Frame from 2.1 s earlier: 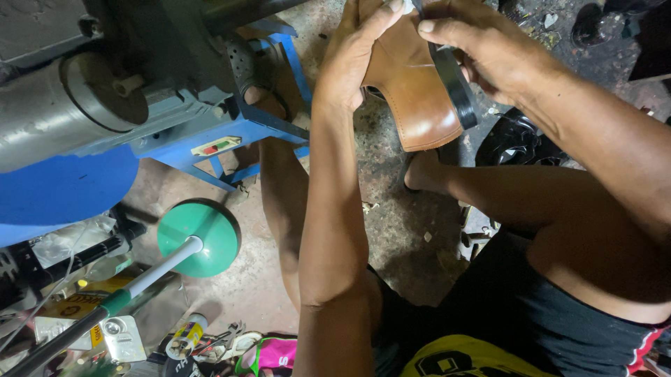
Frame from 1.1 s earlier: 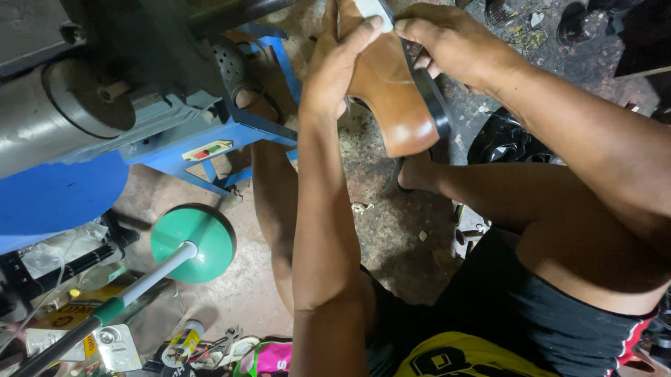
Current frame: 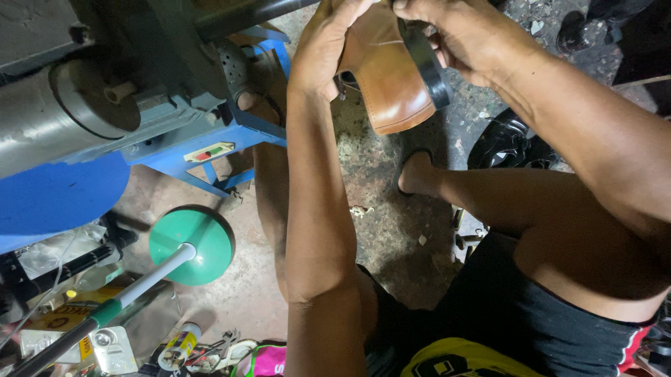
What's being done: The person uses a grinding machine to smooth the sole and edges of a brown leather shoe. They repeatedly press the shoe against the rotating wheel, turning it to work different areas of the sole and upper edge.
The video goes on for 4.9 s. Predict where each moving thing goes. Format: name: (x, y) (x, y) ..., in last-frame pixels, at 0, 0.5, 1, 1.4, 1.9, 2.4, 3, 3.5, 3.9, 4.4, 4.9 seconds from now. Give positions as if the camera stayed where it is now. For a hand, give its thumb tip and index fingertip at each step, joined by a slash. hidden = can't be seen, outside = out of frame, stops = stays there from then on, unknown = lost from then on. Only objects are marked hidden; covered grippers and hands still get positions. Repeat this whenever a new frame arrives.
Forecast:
brown leather shoe: (389, 58) (392, 65) (400, 74) (407, 80) (401, 74) (396, 71) (403, 80) (402, 82) (404, 90) (402, 89) (398, 80)
left hand: outside (368, 3)/outside (376, 11)/outside (392, 26)/outside (364, 12)/outside (359, 6)/outside (368, 13)/outside (377, 17)/outside (387, 28)/outside (389, 33)/outside (372, 8)/outside
right hand: (403, 7)/(416, 30) (412, 13)/(416, 34) (423, 23)/(423, 47) (409, 25)/(420, 49) (397, 25)/(394, 24) (392, 14)/(387, 20) (399, 23)/(391, 32) (406, 32)/(397, 15) (418, 25)/(403, 34) (415, 23)/(400, 42) (402, 17)/(395, 19)

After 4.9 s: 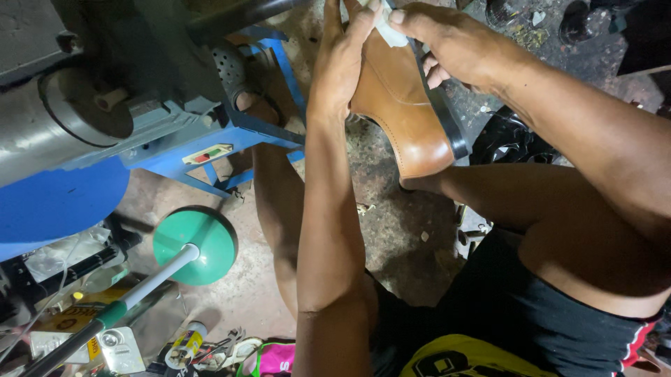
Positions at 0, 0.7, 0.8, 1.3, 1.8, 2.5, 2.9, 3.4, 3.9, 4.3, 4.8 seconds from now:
brown leather shoe: (396, 84) (399, 89) (399, 89) (399, 88) (406, 96) (401, 94) (399, 89) (405, 99) (410, 105) (403, 104) (399, 102)
left hand: (368, 12)/outside (376, 15)/outside (377, 16)/outside (377, 13)/outside (385, 23)/outside (374, 22)/outside (369, 15)/outside (384, 27)/(365, 2) (393, 40)/outside (395, 50)/(349, 1) (387, 34)/(349, 12)
right hand: (399, 21)/(392, 22) (406, 24)/(395, 33) (405, 24)/(395, 36) (405, 20)/(398, 40) (412, 33)/(400, 41) (409, 32)/(396, 34) (405, 22)/(397, 40) (416, 38)/(401, 36) (420, 54)/(407, 24) (421, 76)/(410, 34) (406, 56)/(402, 35)

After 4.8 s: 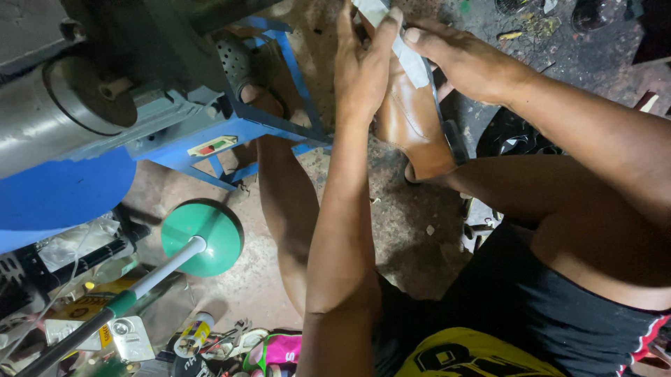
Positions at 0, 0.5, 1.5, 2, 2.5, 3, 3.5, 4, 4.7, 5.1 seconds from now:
left hand: (392, 19)/outside (390, 36)/(375, 0) (400, 23)/outside (392, 25)/(357, 1) (357, 5)/outside outside (368, 2)/outside (375, 8)/outside (395, 27)/outside (380, 7)/outside
right hand: (412, 41)/(408, 20) (410, 86)/(427, 39) (417, 37)/(414, 34) (417, 26)/(414, 51) (391, 24)/(400, 34) (394, 17)/outside (404, 31)/(402, 10) (410, 42)/(408, 5) (413, 48)/(414, 25) (408, 25)/(405, 5)

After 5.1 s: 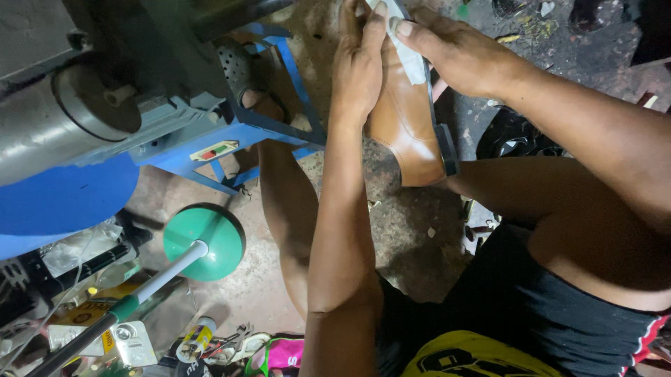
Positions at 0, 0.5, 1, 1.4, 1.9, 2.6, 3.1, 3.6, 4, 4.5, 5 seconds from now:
brown leather shoe: (405, 92) (406, 93) (408, 96) (400, 87) (401, 88) (402, 91) (402, 86) (399, 86) (400, 83) (396, 61) (389, 50)
left hand: (378, 13)/outside (380, 13)/outside (390, 27)/outside (396, 28)/outside (391, 19)/(375, 2) (397, 27)/(374, 3) (404, 39)/(374, 4) (395, 24)/outside (403, 35)/outside (409, 62)/outside (421, 78)/(363, 16)
right hand: (405, 30)/(403, 11) (408, 31)/(406, 6) (413, 49)/(401, 17) (406, 44)/(393, 29) (406, 31)/(390, 30) (411, 36)/(396, 15) (416, 50)/(404, 11) (410, 31)/(396, 7) (413, 44)/(397, 4) (421, 49)/(404, 13) (409, 22)/(391, 29)

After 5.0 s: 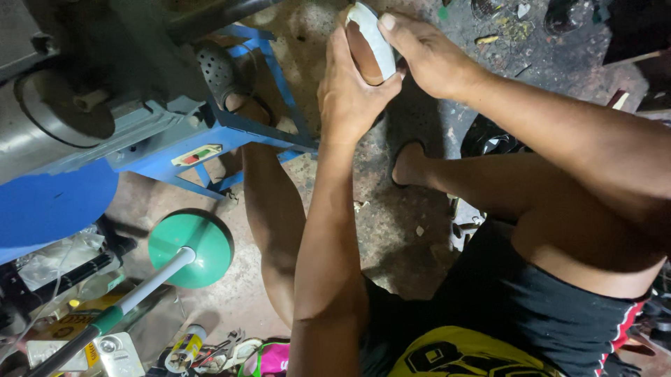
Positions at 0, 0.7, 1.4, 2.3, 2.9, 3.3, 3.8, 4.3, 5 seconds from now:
brown leather shoe: (368, 49) (369, 47) (360, 34) (363, 38) (363, 39) (365, 40) (360, 41) (330, 45) (331, 37)
left hand: (401, 77)/(342, 16) (389, 72)/(337, 5) (397, 59)/outside (388, 69)/outside (388, 67)/(338, 0) (385, 69)/outside (375, 71)/(321, 27) (304, 57)/(326, 41) (319, 43)/(341, 35)
right hand: (386, 22)/(369, 29) (396, 16)/(376, 28) (352, 25)/outside (357, 36)/(364, 7) (357, 33)/(360, 11) (361, 36)/(361, 8) (363, 37)/(363, 21) (353, 42)/(353, 25) (342, 22)/outside

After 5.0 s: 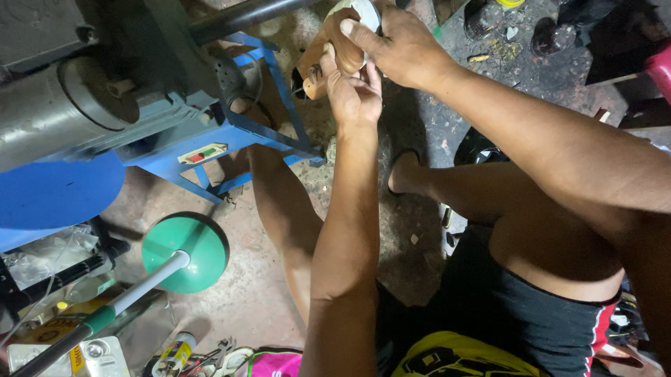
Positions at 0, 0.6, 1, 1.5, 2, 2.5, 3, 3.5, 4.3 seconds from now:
brown leather shoe: (335, 44) (335, 45) (335, 46) (334, 47) (335, 47) (336, 50) stops
left hand: (323, 49)/(344, 43) (323, 49)/(345, 42) (322, 51)/(343, 44) (324, 50)/(346, 44) (325, 51)/(346, 42) (322, 56)/(339, 47) (317, 59)/(332, 47) (326, 56)/(352, 54) (333, 47)/(358, 44)
right hand: (348, 28)/(361, 8) (348, 29)/(359, 15) (352, 31)/(361, 26) (354, 36)/(368, 20) (357, 43)/(366, 19) (380, 27)/(361, 37) (393, 22)/(362, 36) (352, 53)/(355, 35) (355, 38)/(366, 52)

